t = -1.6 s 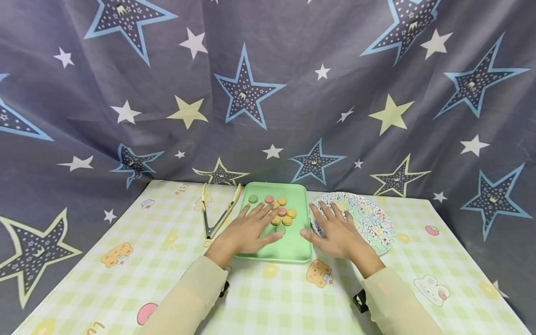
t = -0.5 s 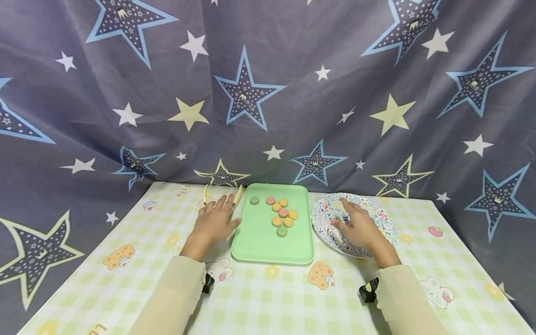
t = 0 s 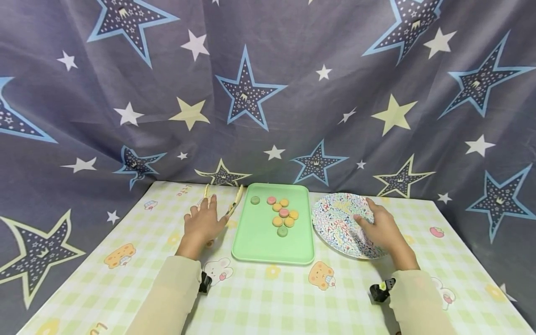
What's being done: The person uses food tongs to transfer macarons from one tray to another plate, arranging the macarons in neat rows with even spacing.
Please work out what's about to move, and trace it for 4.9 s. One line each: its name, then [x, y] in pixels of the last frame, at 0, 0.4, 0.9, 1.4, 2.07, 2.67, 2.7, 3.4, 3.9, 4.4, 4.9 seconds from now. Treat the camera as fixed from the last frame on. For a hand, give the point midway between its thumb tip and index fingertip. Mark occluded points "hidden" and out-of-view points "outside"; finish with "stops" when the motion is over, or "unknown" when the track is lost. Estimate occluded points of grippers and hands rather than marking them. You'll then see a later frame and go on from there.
yellow and grey food tongs: [219, 208] [219, 208] [219, 208] [219, 208] [220, 208] [220, 208] [220, 208] [219, 204] [228, 199] [233, 202] [234, 205]
left hand: [216, 204] [209, 202] [206, 204] [209, 209] [210, 209] [213, 212] [213, 212] [208, 203] [219, 196] [225, 200] [227, 203]
right hand: [354, 205] [373, 207] [396, 214] [395, 221] [390, 228] [389, 234] stops

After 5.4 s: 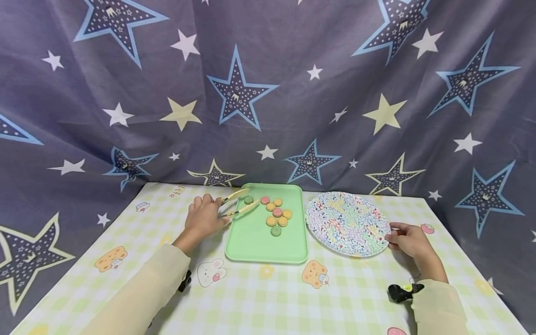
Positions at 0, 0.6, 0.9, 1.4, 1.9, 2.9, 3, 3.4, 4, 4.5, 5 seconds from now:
yellow and grey food tongs: [229, 209] [230, 208] [230, 208] [230, 209] [229, 210] [227, 210] [227, 210] [228, 206] [241, 204] [257, 203] [275, 205]
green macaron: [249, 200] [249, 200] [249, 200] [249, 200] [248, 199] [248, 201] [248, 201] [251, 197] [266, 195] [283, 194] [301, 197]
left hand: [220, 207] [220, 207] [220, 207] [219, 208] [217, 208] [214, 208] [214, 207] [217, 205] [232, 203] [248, 203] [265, 206]

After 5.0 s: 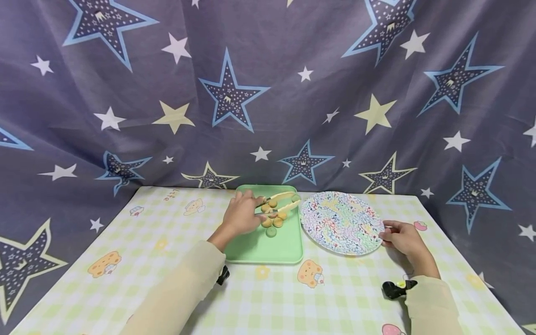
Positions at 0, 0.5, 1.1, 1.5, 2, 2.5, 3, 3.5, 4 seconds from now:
yellow and grey food tongs: [270, 206] [284, 209] [291, 209] [293, 210] [294, 210] [293, 207] [279, 203] [256, 202] [238, 203]
green macaron: [295, 197] [309, 202] [313, 204] [314, 207] stops
left hand: [259, 207] [272, 210] [280, 209] [282, 209] [283, 208] [283, 207] [270, 202] [246, 203] [229, 204]

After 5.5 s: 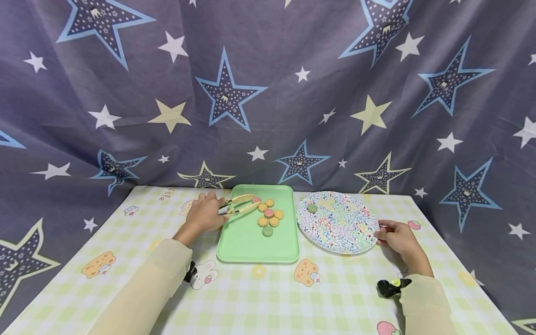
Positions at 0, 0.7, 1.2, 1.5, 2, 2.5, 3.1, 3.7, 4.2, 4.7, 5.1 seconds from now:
yellow and grey food tongs: [231, 207] [231, 207] [232, 201] [237, 199] [251, 199] [266, 199] [279, 202] [292, 206] [301, 208] stops
pink macaron: [255, 199] [256, 199] [257, 193] [262, 190] [275, 189] [290, 191] [304, 194] [316, 198] [326, 202] [325, 205] [323, 205]
left hand: [221, 207] [221, 207] [223, 202] [229, 200] [242, 201] [256, 200] [269, 201] [282, 205] [288, 209] stops

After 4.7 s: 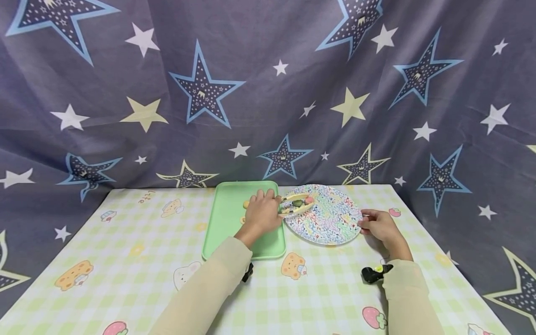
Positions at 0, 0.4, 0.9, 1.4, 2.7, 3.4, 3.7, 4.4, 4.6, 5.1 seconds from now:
yellow and grey food tongs: [286, 206] [286, 206] [286, 206] [285, 206] [244, 211] [231, 226] [228, 230] [223, 234] stops
left hand: [273, 206] [272, 206] [273, 207] [272, 206] [235, 211] [221, 228] [217, 232] [211, 236] stops

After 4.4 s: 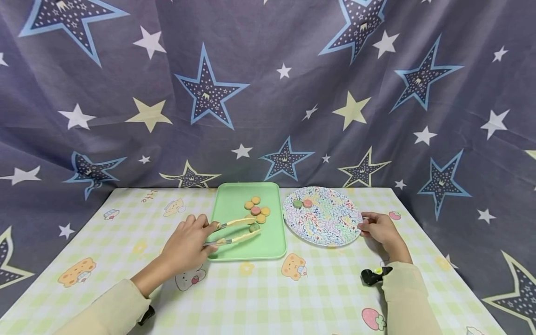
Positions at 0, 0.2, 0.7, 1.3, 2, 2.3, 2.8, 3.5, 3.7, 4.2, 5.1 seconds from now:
yellow and grey food tongs: [225, 234] [225, 234] [225, 234] [225, 235] [227, 230] [229, 225] [236, 216] [257, 207] [268, 205] [283, 203] [296, 204]
green macaron: [254, 228] [254, 228] [254, 227] [254, 227] [256, 222] [259, 216] [266, 207] [284, 199] [294, 198] [308, 197] [322, 199]
left hand: [213, 236] [213, 236] [212, 236] [212, 236] [214, 231] [217, 226] [225, 217] [246, 207] [255, 205] [270, 203] [287, 204]

